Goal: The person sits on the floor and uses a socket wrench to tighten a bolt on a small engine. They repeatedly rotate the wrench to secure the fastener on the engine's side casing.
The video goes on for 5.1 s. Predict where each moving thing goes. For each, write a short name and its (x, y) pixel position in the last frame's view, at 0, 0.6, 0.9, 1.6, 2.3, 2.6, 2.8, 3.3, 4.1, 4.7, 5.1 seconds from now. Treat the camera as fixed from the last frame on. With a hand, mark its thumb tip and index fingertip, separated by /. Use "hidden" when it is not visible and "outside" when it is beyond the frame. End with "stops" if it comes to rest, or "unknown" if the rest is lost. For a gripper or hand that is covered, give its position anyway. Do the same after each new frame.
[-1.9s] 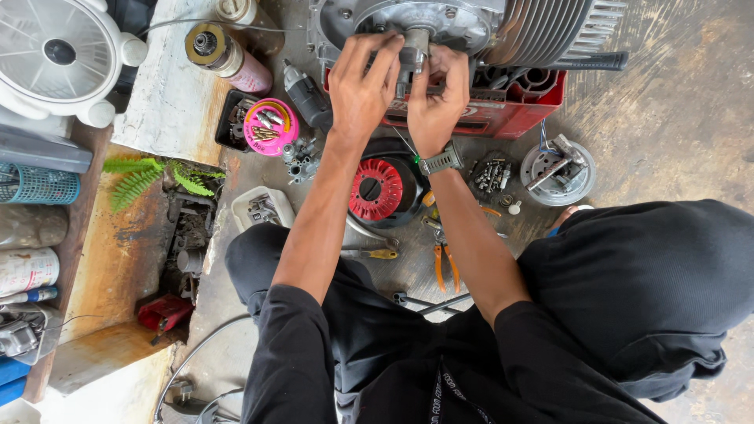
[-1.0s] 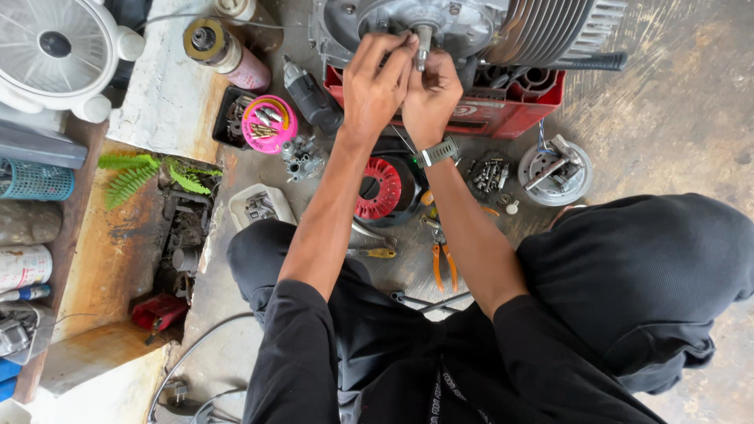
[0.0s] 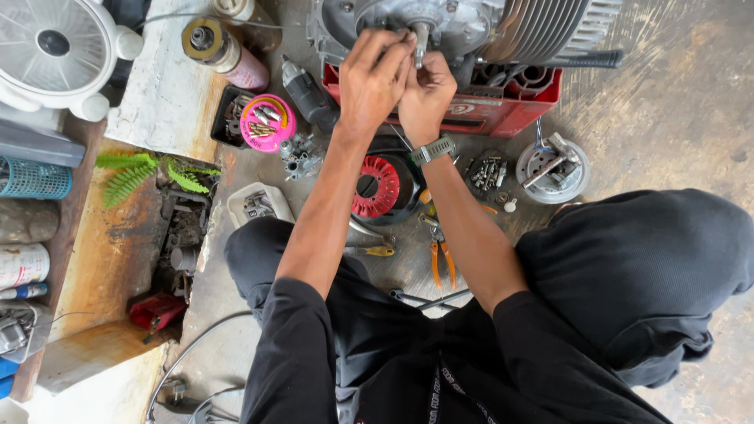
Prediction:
small piece of sandpaper: (413, 45) (414, 45) (417, 46) (414, 45) (295, 40) (300, 41) (306, 40) (338, 49) (422, 97) (418, 51) (411, 54)
left hand: (411, 40)/(409, 45) (400, 46)/(398, 54) (403, 51)/(400, 63) (399, 55)/(398, 60) (315, 66)/(310, 74) (316, 65)/(312, 71) (321, 63)/(317, 70) (345, 73)/(339, 81) (407, 102)/(410, 89) (400, 45)/(405, 41) (396, 50)/(400, 48)
right hand: (409, 55)/(407, 65) (415, 54)/(415, 59) (427, 53)/(423, 63) (427, 54)/(427, 68) (404, 32)/(410, 62) (407, 26)/(424, 77) (414, 24)/(413, 63) (428, 28)/(409, 45) (439, 94)/(429, 78) (439, 43)/(433, 33) (431, 38)/(421, 35)

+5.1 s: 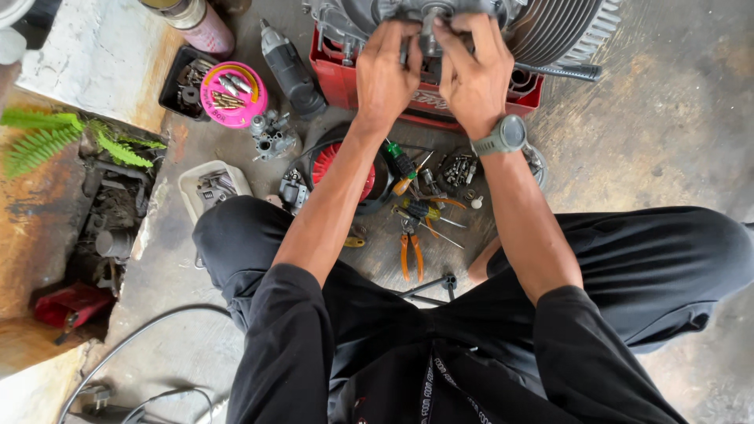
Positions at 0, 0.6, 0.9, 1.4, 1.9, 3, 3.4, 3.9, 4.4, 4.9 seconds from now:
left hand: (409, 36)/(416, 35) (413, 40)/(413, 57) (416, 41)/(420, 46) (416, 43)/(416, 52) (414, 46)/(414, 58) (414, 41)/(417, 48) (418, 48)/(417, 59) (418, 41)/(419, 55) (417, 47)/(418, 60) (419, 51)/(419, 64)
right hand: (449, 31)/(441, 25) (446, 39)/(437, 28) (446, 35)/(434, 24) (462, 48)/(432, 26) (449, 48)/(427, 32) (454, 33)/(430, 20) (453, 34)/(428, 21) (453, 31)/(429, 15) (447, 30)/(432, 20) (448, 41)/(423, 29)

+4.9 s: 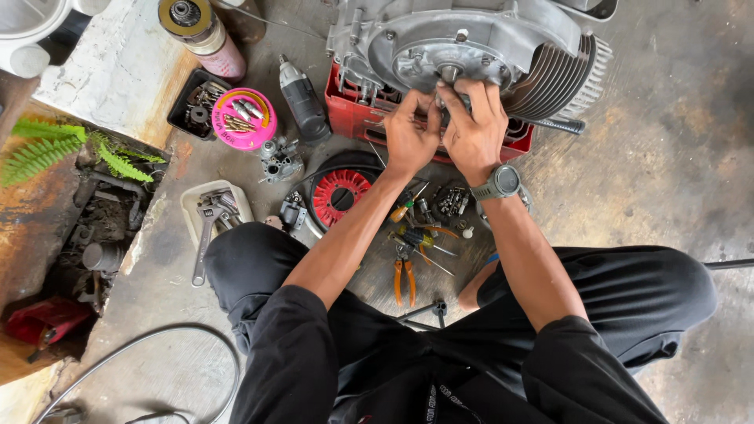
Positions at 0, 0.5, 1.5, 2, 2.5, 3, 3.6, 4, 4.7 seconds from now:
left hand: (433, 102)/(433, 113) (433, 96)/(431, 108) (429, 99)/(433, 104) (422, 98)/(427, 102) (422, 101)/(425, 105) (423, 102)/(423, 107) (426, 99)/(425, 100) stops
right hand: (461, 97)/(439, 85) (453, 86)/(439, 78) (461, 95)/(443, 76) stops

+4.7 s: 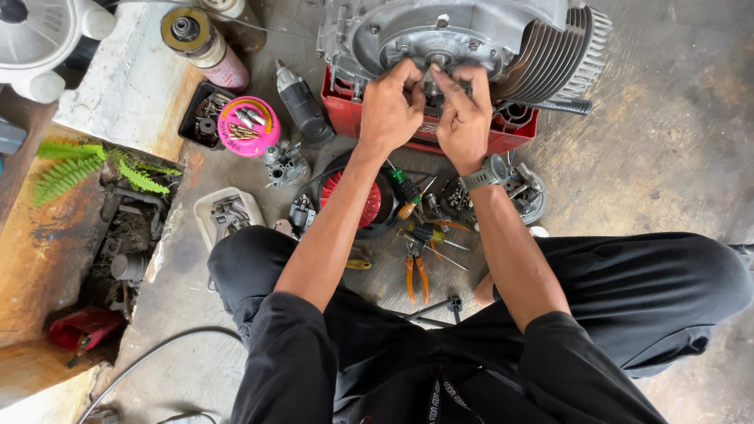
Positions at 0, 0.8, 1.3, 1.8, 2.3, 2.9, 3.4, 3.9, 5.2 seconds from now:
small piece of sandpaper: (430, 80) (433, 81) (401, 52) (405, 62) (428, 97) (436, 92) (442, 89) (436, 76) (436, 82)
left hand: (414, 87)/(416, 88) (412, 88)/(419, 88) (384, 89)/(381, 89) (383, 100)/(383, 98) (399, 106)/(411, 100) (417, 83)/(421, 85) (409, 87)/(417, 87) (413, 77)/(421, 73) (420, 80)/(423, 82)
right hand: (459, 96)/(434, 65) (458, 91)/(439, 72) (418, 74)/(427, 77) (439, 60)/(417, 83) (446, 93)/(447, 83) (452, 96)/(446, 87) (452, 99)/(455, 95) (451, 91)/(445, 83) (450, 78)/(444, 72)

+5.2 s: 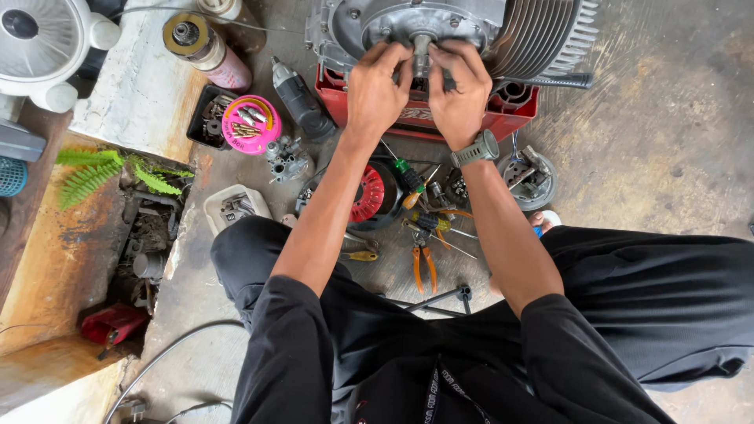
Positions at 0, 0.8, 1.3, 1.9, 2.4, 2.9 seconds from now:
right hand: (434, 56)/(426, 49) (434, 58)/(428, 57) (433, 67)/(428, 71) stops

